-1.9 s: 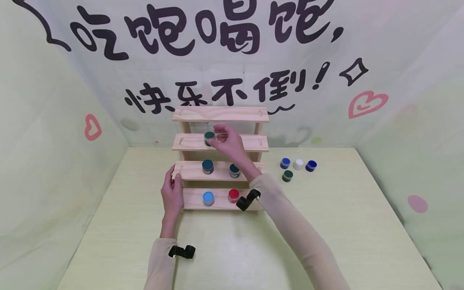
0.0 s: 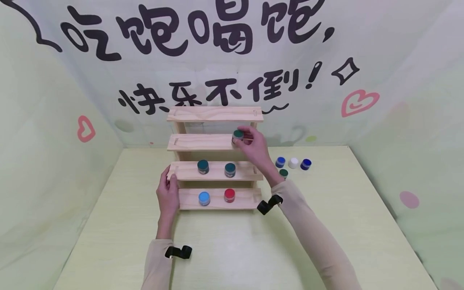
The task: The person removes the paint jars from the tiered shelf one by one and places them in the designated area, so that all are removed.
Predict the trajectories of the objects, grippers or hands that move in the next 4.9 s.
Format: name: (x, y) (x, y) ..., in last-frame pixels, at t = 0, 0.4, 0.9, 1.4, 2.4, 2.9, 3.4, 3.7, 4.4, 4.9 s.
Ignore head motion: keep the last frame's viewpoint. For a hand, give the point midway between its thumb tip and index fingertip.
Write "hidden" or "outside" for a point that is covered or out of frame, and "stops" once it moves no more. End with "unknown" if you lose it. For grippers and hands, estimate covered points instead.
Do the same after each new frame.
green paint jar: (238, 137) (250, 137) (265, 139) (280, 143) (298, 162) (298, 170) stops
right hand: (236, 134) (248, 134) (264, 135) (281, 140) (301, 160) (300, 169) (299, 173) (299, 172) (290, 165) (270, 166)

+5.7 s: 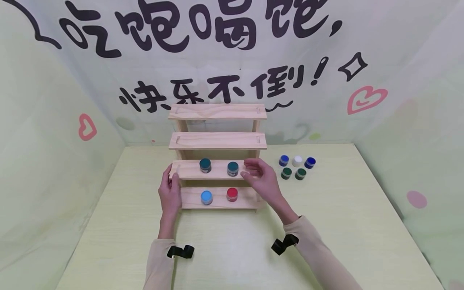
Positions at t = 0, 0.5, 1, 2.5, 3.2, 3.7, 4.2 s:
teal paint jar: (233, 168) (233, 169) (243, 167) (309, 150) (325, 159) (324, 170) (318, 175)
right hand: (244, 168) (232, 168) (242, 165) (313, 148) (328, 156) (327, 168) (322, 173)

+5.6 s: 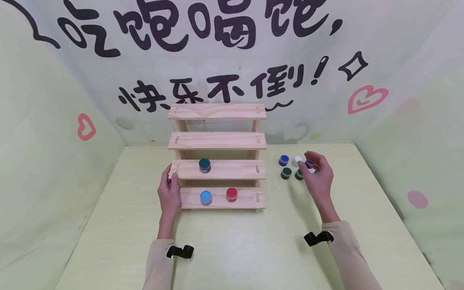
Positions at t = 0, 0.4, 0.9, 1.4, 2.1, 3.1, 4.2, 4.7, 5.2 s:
teal paint jar: (204, 165) (204, 165) (204, 165) (204, 165) (205, 165) (227, 165) (267, 166) (286, 166) (292, 178)
right hand: (305, 157) (288, 151) (253, 149) (217, 161) (204, 165) (227, 166) (269, 164) (288, 166) (294, 178)

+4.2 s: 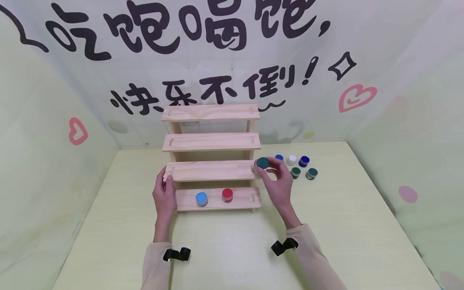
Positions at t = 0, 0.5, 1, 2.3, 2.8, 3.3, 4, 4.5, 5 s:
teal paint jar: (262, 165) (280, 165) (286, 177) (285, 188) stops
right hand: (263, 164) (282, 165) (289, 176) (286, 187) (288, 184) (278, 184) (251, 192) (235, 195) (226, 196)

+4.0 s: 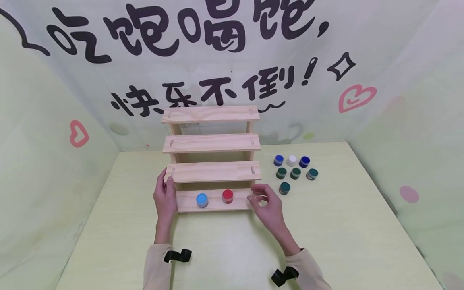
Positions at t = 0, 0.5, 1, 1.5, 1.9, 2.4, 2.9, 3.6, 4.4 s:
red paint jar: (228, 196) (228, 196) (226, 195) (226, 196) (234, 195) (247, 195) (262, 193) (289, 180) (304, 180)
right hand: (251, 193) (235, 196) (226, 197) (226, 198) (234, 197) (247, 195) (262, 193) (292, 180) (306, 178)

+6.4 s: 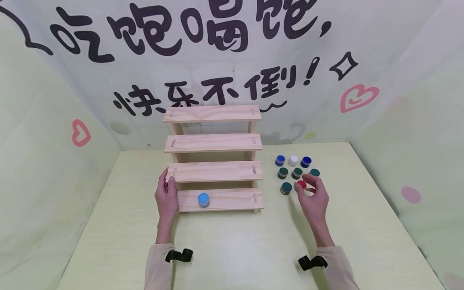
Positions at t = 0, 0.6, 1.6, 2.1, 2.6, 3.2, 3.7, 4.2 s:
right hand: (302, 180) (282, 182) (232, 193) (212, 202) (200, 204) (198, 204) (200, 204) (209, 199)

